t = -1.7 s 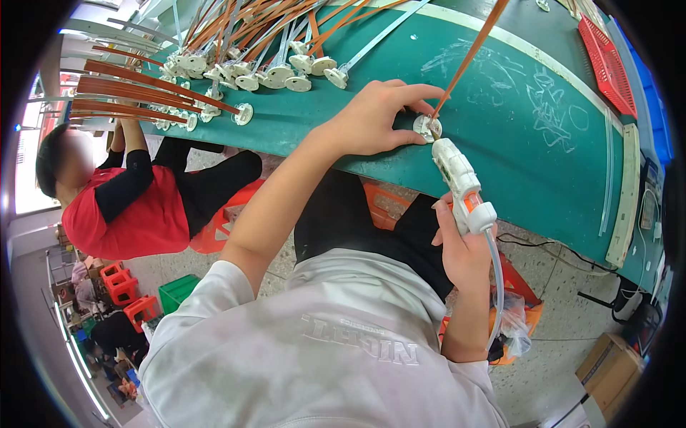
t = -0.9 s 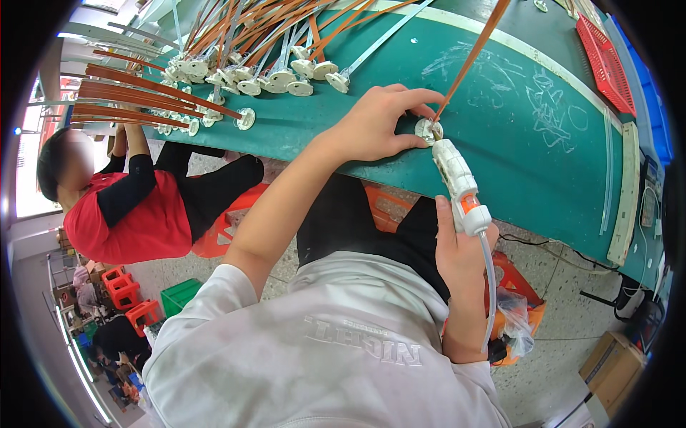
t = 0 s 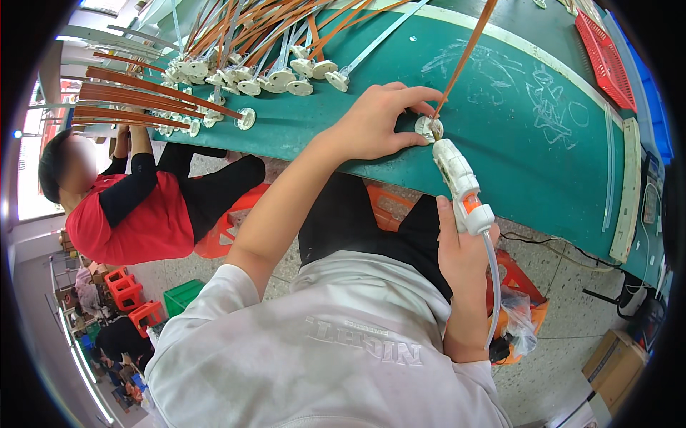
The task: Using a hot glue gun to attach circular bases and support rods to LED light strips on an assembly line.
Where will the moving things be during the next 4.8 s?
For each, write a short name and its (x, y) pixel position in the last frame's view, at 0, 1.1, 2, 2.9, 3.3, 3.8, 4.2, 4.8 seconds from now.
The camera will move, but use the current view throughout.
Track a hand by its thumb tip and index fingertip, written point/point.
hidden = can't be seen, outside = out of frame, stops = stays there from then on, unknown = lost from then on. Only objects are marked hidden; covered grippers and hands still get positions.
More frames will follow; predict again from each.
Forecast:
white hot glue gun: (460, 184) (461, 190) (500, 195) (546, 134) stops
LED strip with round white base: (462, 64) (464, 66) (458, 58) (507, 64) (479, 156) (469, 142) (506, 102) (598, 15)
left hand: (424, 137)/(446, 102) (428, 143)/(433, 107) (430, 141)/(427, 110) (434, 151)/(432, 116) (429, 155)/(426, 109) (423, 167)/(422, 118) (431, 148)/(418, 100) (393, 166)/(384, 152)
right hand: (447, 198)/(450, 211) (446, 207)/(452, 210) (488, 213)/(503, 211) (437, 113)/(442, 105) (478, 146)/(472, 141) (470, 150)/(474, 134) (479, 117)/(489, 108) (575, 17)/(581, 20)

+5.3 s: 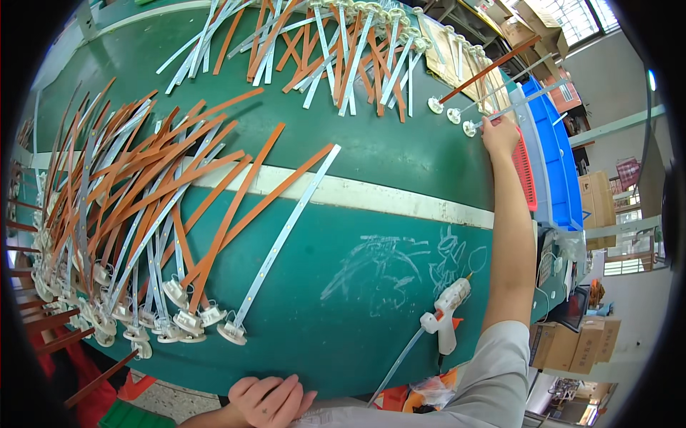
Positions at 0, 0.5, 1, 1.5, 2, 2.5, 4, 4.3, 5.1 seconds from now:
white hot glue gun: (447, 310) (447, 310) (447, 310) (447, 310) (444, 301) (466, 407) outside outside outside
LED strip with round white base: (283, 238) (283, 238) (283, 238) (283, 238) (265, 269) (369, 355) (351, 363) (346, 362) (342, 363)
left hand: (313, 393)/(305, 388) (310, 387)/(297, 384) (303, 379)/(296, 381) (247, 330)/(227, 315) (253, 364)/(241, 360) outside/(277, 421) outside outside outside
right hand: (488, 118)/(495, 120) (508, 130)/(517, 133) (495, 326)/(498, 319) (471, 362)/(473, 355) (450, 322)/(465, 297) (455, 404)/(457, 382) outside outside outside

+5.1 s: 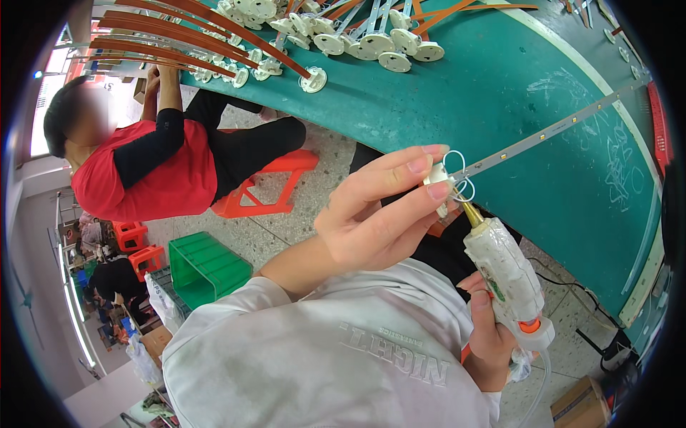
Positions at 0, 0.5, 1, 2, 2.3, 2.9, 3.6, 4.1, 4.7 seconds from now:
white hot glue gun: (506, 276) (505, 276) (507, 275) (506, 278) (507, 279) (503, 277) (502, 284) (496, 288) (505, 288)
LED strip with round white base: (542, 135) (546, 143) (546, 148) (547, 150) (549, 151) (541, 134) (536, 127) (526, 116) (552, 178)
left hand: (441, 196)/(447, 186) (440, 200)/(451, 194) (441, 202)/(452, 197) (447, 208)/(444, 191) (448, 209)/(442, 191) (442, 220)/(425, 161) (443, 211)/(433, 185) (431, 203)/(424, 178) (410, 188)/(436, 143)

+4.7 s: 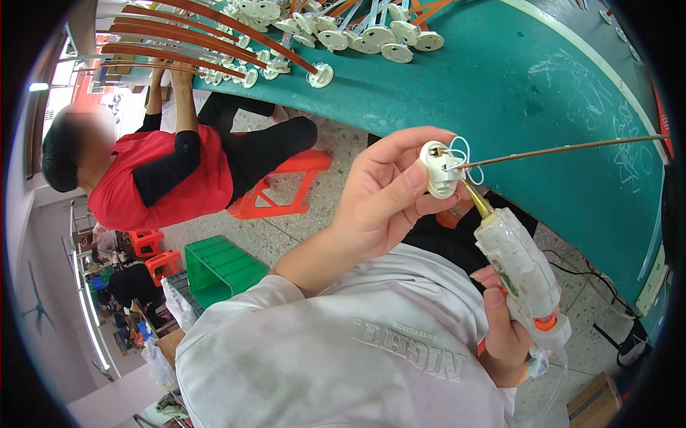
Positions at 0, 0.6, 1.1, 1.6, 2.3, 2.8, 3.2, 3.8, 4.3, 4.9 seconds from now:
white hot glue gun: (520, 271) (520, 277) (524, 279) (522, 274) (522, 275) (519, 278) (517, 277) (513, 276) (513, 277) (499, 272)
LED strip with round white base: (557, 149) (566, 176) (570, 190) (567, 182) (575, 185) (575, 198) (573, 195) (562, 181) (566, 166) (583, 160)
left hand: (417, 166)/(442, 126) (417, 168)/(458, 143) (418, 175)/(458, 148) (416, 172)/(453, 147) (423, 181)/(455, 143) (424, 194)/(452, 145) (422, 189)/(450, 143) (408, 181)/(445, 145) (412, 177)/(450, 144) (426, 190)/(443, 133)

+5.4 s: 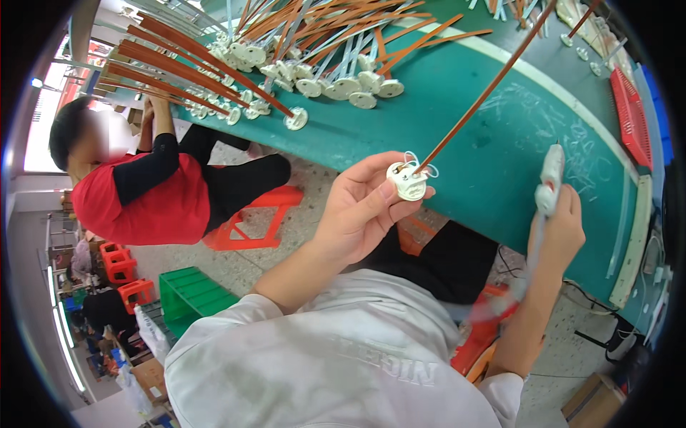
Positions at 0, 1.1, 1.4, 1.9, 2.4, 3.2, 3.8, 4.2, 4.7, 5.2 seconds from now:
white hot glue gun: (551, 180) (541, 168) (541, 168) (541, 168) (541, 168) (541, 168) (541, 168) (552, 174) (524, 251) (486, 275)
LED strip with round white base: (482, 96) (647, 102) (636, 74) (623, 61) (620, 53) (620, 53) (620, 53) hidden hidden hidden
LED strip with round white base: (416, 45) (416, 45) (416, 45) (416, 45) (416, 45) (416, 45) (423, 32) (463, 89) (496, 128) (510, 207)
left hand: (388, 186)/(406, 153) (396, 160)/(388, 160) (376, 163)/(364, 175) (377, 163)/(363, 171) (388, 158)/(367, 174) (398, 120)/(393, 105) (381, 105)/(379, 82) (384, 177)/(402, 151) (383, 184)/(409, 159) (385, 201)/(410, 178)
right hand: (550, 197)/(556, 188) (622, 98)/(622, 98) (613, 79)/(615, 83) (613, 78)/(615, 89) (597, 109)/(601, 114) (498, 233)/(502, 214) (547, 214)/(560, 194) (557, 206)/(565, 178) (510, 303)/(507, 276) (467, 305)/(465, 276)

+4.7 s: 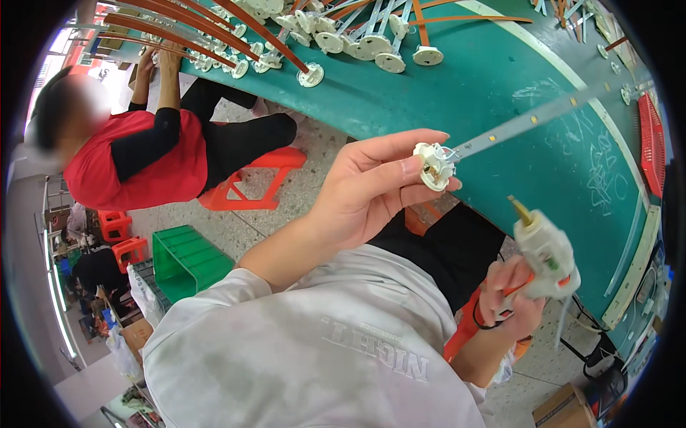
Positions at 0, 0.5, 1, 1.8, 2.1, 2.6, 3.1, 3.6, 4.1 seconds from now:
white hot glue gun: (547, 257) (507, 277) (501, 272) (489, 286) (492, 286) (497, 293) stops
LED strip with round white base: (534, 118) (539, 206) (538, 225) (534, 243) (533, 243) (535, 253) (534, 248) (530, 254) (526, 252)
left hand: (410, 158)/(439, 134) (410, 178)/(439, 156) (421, 187)/(449, 167) (423, 237)/(447, 176) (424, 240)/(446, 179) (424, 246)/(448, 186) (424, 245)/(447, 183) (423, 245)/(447, 188) (419, 246)/(444, 189)
right hand: (522, 307)/(523, 279) (479, 304)/(481, 273) (477, 297)/(483, 264) (457, 301)/(461, 274) (459, 304)/(465, 281) (462, 308)/(472, 287) stops

